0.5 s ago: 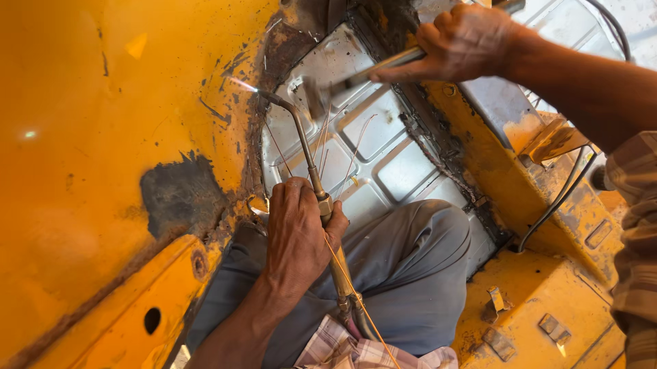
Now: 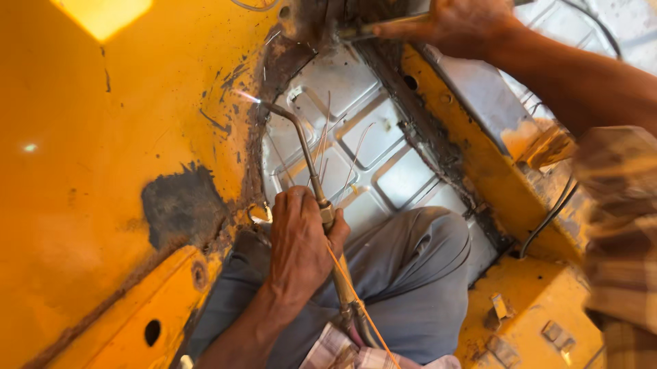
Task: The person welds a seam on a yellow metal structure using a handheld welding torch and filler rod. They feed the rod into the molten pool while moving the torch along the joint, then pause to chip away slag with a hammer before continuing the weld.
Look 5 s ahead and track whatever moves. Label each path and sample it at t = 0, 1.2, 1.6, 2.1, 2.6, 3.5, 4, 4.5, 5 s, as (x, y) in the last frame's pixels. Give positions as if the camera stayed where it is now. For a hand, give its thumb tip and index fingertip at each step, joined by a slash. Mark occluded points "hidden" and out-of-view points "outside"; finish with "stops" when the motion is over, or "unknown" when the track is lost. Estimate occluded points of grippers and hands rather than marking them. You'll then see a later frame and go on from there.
brass gas welding torch: (326, 213) (320, 201) (322, 200) (320, 195) (327, 210) (327, 210) (327, 201) (337, 203) (359, 175)
metal hammer: (395, 26) (375, 6) (400, 22) (375, 47) (392, 14) (396, 33) (346, 136) (358, 206) (358, 206)
copper filler rod: (354, 292) (349, 274) (346, 268) (342, 260) (347, 272) (345, 268) (352, 269) (359, 290) (364, 253)
left hand: (341, 213)/(318, 202) (337, 204)/(315, 195) (337, 201)/(313, 189) (337, 199)/(315, 190) (340, 203)/(316, 188) (343, 201)/(319, 189) (345, 203)/(321, 191) (359, 218)/(333, 198) (373, 184)/(348, 176)
right hand: (417, 44)/(375, 63) (412, 10)/(365, 13) (429, 25)/(377, 26) (401, 39)/(352, 47) (409, 14)/(363, 8) (416, 5)/outside (360, 143)/(341, 122) (358, 249)/(340, 223) (380, 240)/(381, 190)

